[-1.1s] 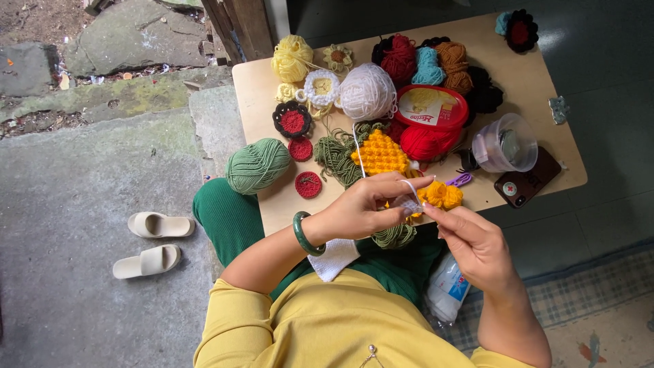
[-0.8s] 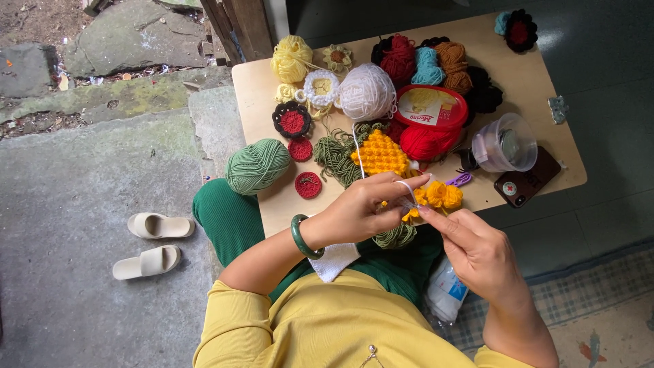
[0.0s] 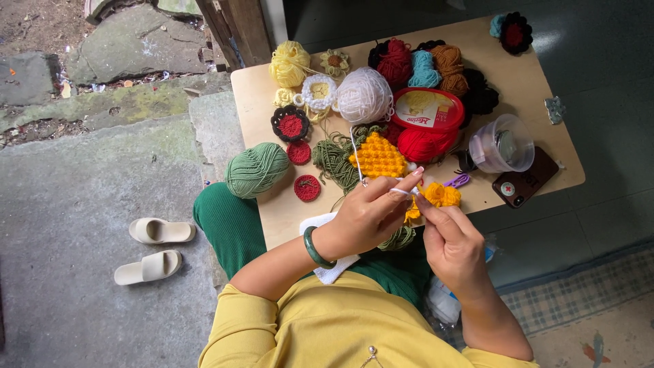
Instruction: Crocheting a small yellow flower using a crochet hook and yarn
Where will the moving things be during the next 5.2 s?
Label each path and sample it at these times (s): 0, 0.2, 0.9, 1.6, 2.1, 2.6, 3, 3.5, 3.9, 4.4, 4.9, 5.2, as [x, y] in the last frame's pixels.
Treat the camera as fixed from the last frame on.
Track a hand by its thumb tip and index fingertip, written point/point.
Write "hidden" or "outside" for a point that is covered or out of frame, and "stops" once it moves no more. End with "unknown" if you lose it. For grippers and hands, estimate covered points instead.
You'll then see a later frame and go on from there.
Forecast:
small white crochet piece: [411, 196] [412, 196] [399, 198] [407, 200] [413, 197] [389, 197] [395, 204] [403, 206] [405, 202] [415, 195] [402, 200] [406, 204]
yellow-handled crochet hook: [420, 198] [421, 198] [417, 199] [427, 199] [428, 201] [421, 207] [427, 218] [421, 208] [418, 208] [424, 200] [415, 202] [425, 207]
left hand: [405, 202]/[420, 177] [409, 200]/[426, 175] [396, 200]/[410, 171] [404, 208]/[424, 171] [420, 204]/[429, 174] [388, 203]/[405, 186] [397, 212]/[418, 189] [404, 211]/[421, 183] [402, 210]/[421, 181] [415, 202]/[422, 174] [394, 198]/[412, 175] [405, 208]/[423, 180]
right hand: [430, 217]/[417, 201] [431, 216]/[418, 200] [434, 216]/[418, 200] [441, 218]/[425, 196] [432, 207]/[428, 187] [425, 217]/[419, 207] [434, 225]/[422, 205] [438, 225]/[420, 208] [442, 226]/[417, 209] [429, 212]/[423, 195] [434, 218]/[416, 203] [435, 219]/[420, 199]

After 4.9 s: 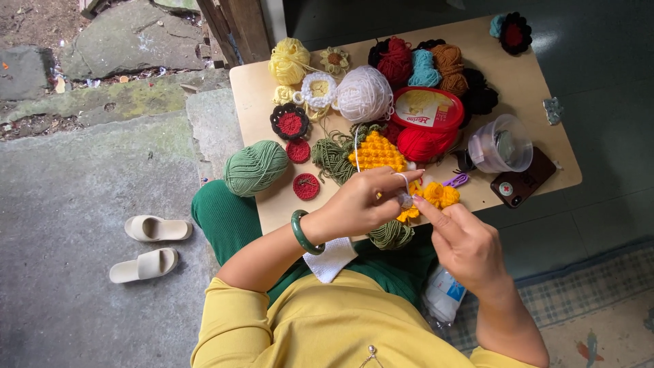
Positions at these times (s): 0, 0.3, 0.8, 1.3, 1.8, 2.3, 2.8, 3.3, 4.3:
small white crochet piece: [404, 199] [408, 203] [411, 197] [388, 196] [399, 207] [405, 209] [408, 204] [406, 198] [421, 193]
yellow-handled crochet hook: [417, 201] [426, 207] [423, 202] [418, 207] [426, 218] [421, 213] [421, 207] [421, 203] [449, 191]
left hand: [396, 198]/[414, 175] [407, 207]/[425, 180] [410, 203]/[423, 184] [389, 201]/[405, 181] [401, 212]/[417, 193] [406, 215]/[421, 197] [405, 205]/[424, 185] [410, 206]/[415, 179] [424, 201]/[446, 152]
right hand: [435, 218]/[417, 202] [437, 218]/[422, 198] [433, 215]/[419, 196] [425, 212]/[423, 199] [432, 224]/[421, 207] [441, 227]/[421, 212] [433, 222]/[417, 206] [426, 212]/[422, 198] [456, 211]/[454, 189]

